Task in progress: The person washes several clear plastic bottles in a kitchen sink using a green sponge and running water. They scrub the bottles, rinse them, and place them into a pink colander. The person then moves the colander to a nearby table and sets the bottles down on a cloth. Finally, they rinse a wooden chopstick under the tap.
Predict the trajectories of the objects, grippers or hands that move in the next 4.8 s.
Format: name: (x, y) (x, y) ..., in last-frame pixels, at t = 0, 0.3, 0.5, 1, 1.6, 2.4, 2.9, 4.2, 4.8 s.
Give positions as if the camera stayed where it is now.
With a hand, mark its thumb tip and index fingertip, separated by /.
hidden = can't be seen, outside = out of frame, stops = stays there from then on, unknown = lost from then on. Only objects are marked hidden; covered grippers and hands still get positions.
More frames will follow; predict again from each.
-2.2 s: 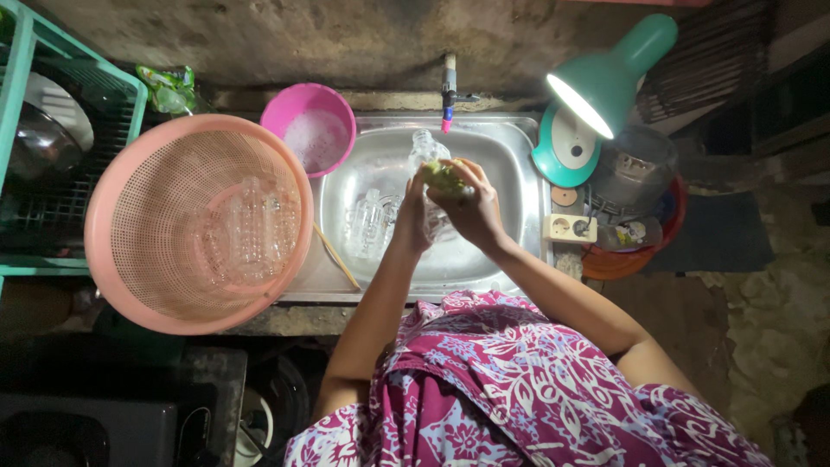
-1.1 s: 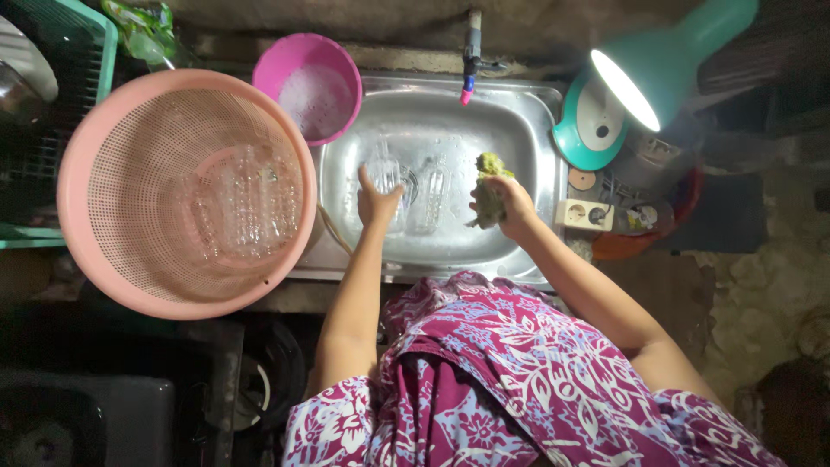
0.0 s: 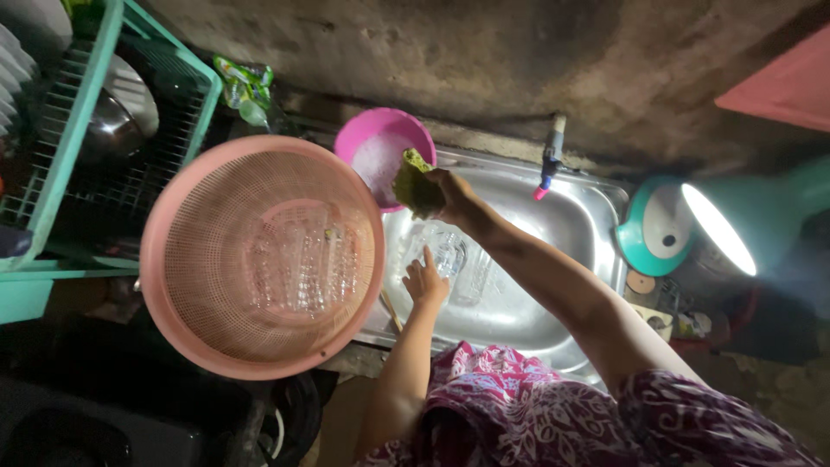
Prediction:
green sponge: (415, 183) (395, 172) (392, 168) stops
left hand: (446, 280)/(423, 245) (447, 282)/(423, 246) (448, 281)/(424, 245) (498, 217)/(498, 215) (521, 194)/(527, 194) (493, 185)/(504, 192) (524, 190)/(532, 191) (510, 201)/(516, 193) (502, 234)/(503, 231)
right hand: (430, 173)/(420, 180) (405, 159)/(395, 162) (400, 160)/(394, 162) (568, 180)/(563, 151) (570, 186)/(570, 184) (512, 189)/(507, 193) (524, 196)/(521, 196) (554, 191)/(542, 193) (523, 238)/(523, 229)

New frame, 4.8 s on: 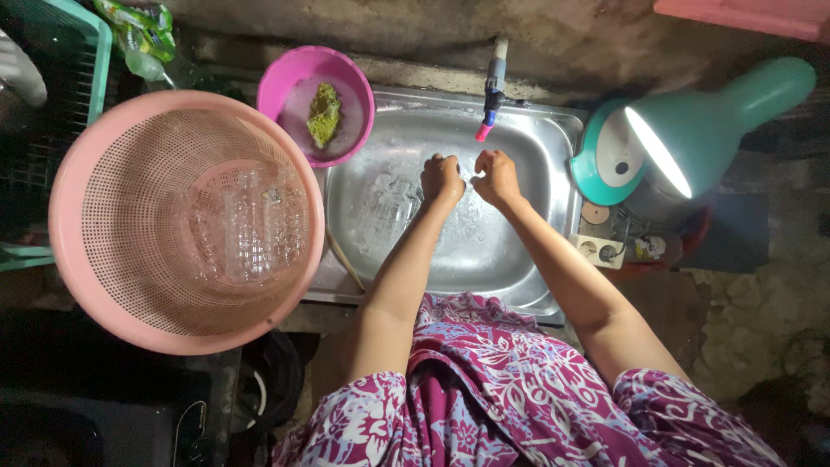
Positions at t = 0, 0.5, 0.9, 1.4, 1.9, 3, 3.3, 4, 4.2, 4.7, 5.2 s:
pink plastic colander: (187, 222) (187, 222) (187, 222) (187, 222) (187, 222) (187, 222) (207, 228) (273, 247) (327, 272) (437, 372) outside
left hand: (455, 179)/(456, 175) (461, 192)/(458, 179) (459, 196)/(458, 180) (468, 184)/(466, 170) (419, 203)/(416, 171) (276, 270)/(255, 256) (263, 285)/(239, 275) (191, 349)/(109, 361) (260, 350)/(244, 315) (386, 398)/(371, 364) outside
right hand: (477, 181)/(476, 172) (476, 197)/(473, 186) (469, 205)/(468, 183) (482, 192)/(486, 168) (431, 198)/(428, 175) (313, 204)/(335, 172) (323, 209)/(332, 184) (426, 191)/(428, 152) (488, 195)/(484, 151) (544, 258)/(566, 199) (423, 434)/(379, 351)

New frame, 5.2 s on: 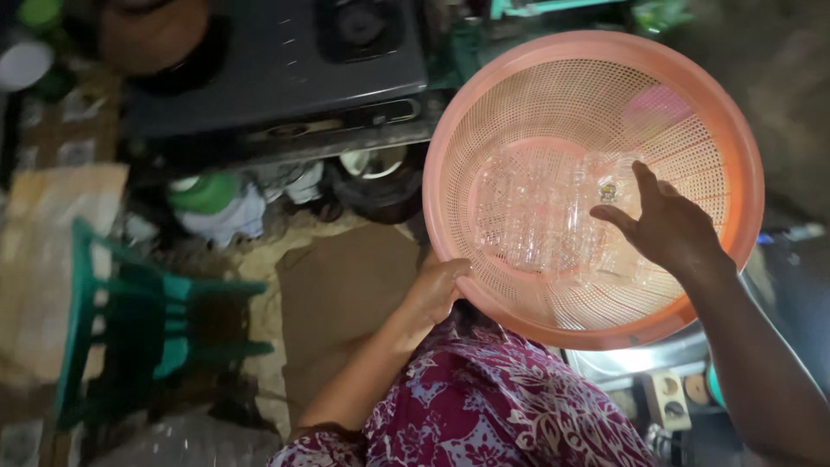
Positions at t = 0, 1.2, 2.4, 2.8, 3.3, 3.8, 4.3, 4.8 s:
pink plastic colander: (593, 189) (151, 221) outside outside outside outside outside outside
clear plastic bottle: (620, 214) (176, 190) outside outside outside (0, 188) (6, 187) outside
left hand: (471, 266)/(470, 237) (174, 352)/(157, 328) (89, 360)/(75, 362) (40, 391)/(28, 393) (11, 413)/(14, 410) (41, 372)/(34, 412) (80, 375)/(82, 391) (52, 360)/(51, 403)
right hand: (595, 212)/(640, 163) (198, 200)/(155, 147) outside outside outside (36, 203)/(7, 171) (43, 207)/(19, 176) (37, 197)/(12, 171)

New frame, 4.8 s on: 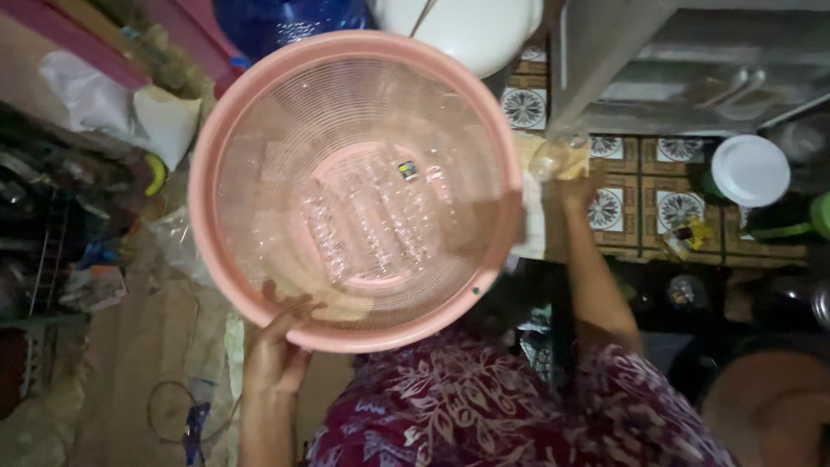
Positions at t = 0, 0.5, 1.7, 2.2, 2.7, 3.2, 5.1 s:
pink plastic colander: (355, 192) (367, 178) (297, 182) (276, 182) (275, 190) (264, 189) (408, 207)
clear plastic bottle: (441, 188) (441, 188) (378, 200) (489, 76) (512, 142) (512, 150) hidden
left hand: (299, 317)/(271, 280) (317, 308)/(293, 274) (273, 320)/(239, 282) (261, 315)/(251, 291) (262, 322)/(232, 301) (254, 323)/(260, 300) (294, 281)/(310, 232)
right hand: (547, 168)/(583, 149) (429, 196)/(445, 139) (368, 207)/(374, 131) (471, 130)/(503, 49) (485, 159)/(530, 129) (487, 163)/(537, 152) unknown

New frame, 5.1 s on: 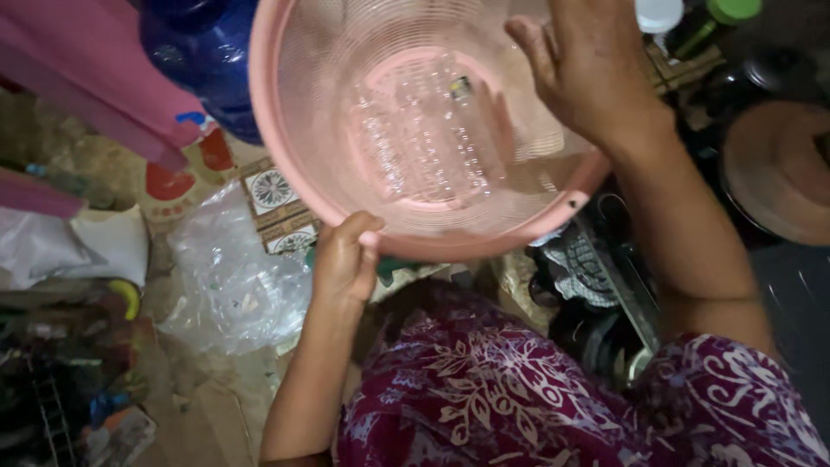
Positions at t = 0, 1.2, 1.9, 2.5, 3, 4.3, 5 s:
pink plastic colander: (441, 104) outside outside outside outside outside outside
left hand: (375, 220)/(360, 183) (740, 342)/(744, 319) (768, 458)/(797, 465) outside outside outside outside

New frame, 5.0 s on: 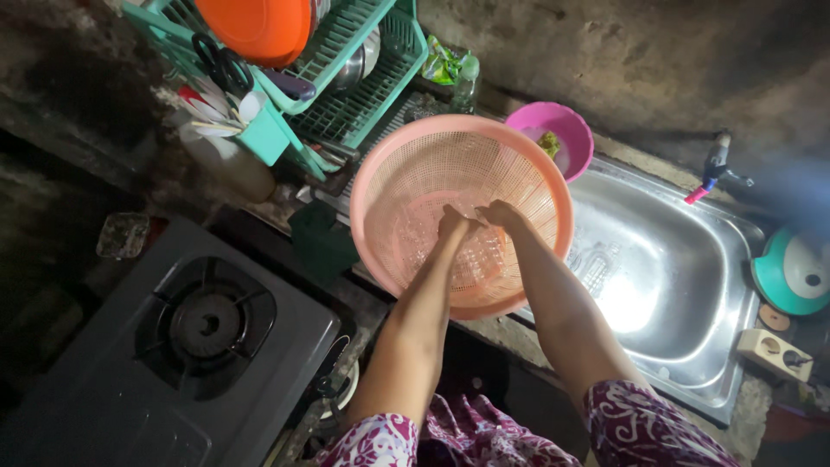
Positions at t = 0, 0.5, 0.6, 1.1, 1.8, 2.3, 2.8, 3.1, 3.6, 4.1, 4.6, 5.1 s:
clear plastic bottle with label: (489, 243) (487, 231) (488, 226) (515, 153) (594, 91) (610, 96) (604, 102) (559, 122) (284, 223) outside outside outside
clear plastic bottle: (467, 253) (462, 246) (462, 244) (472, 178) (521, 111) (521, 124) (509, 148) (464, 181) (238, 333) outside outside outside
left hand: (484, 223)/(444, 208) (472, 216)/(472, 217) (472, 220)/(470, 217) (484, 194)/(463, 156) (537, 168)/(502, 84) (554, 145)/(489, 49) (544, 194)/(483, 105) (490, 227)/(402, 132) (284, 369)/(143, 321) outside outside unknown
right hand: (467, 209)/(484, 219) (473, 205)/(481, 209) (477, 200)/(488, 204) (507, 180)/(520, 136) (561, 137)/(618, 51) (593, 124)/(664, 13) (583, 155)/(625, 55) (557, 193)/(576, 84) (334, 273)/(307, 222) outside outside outside

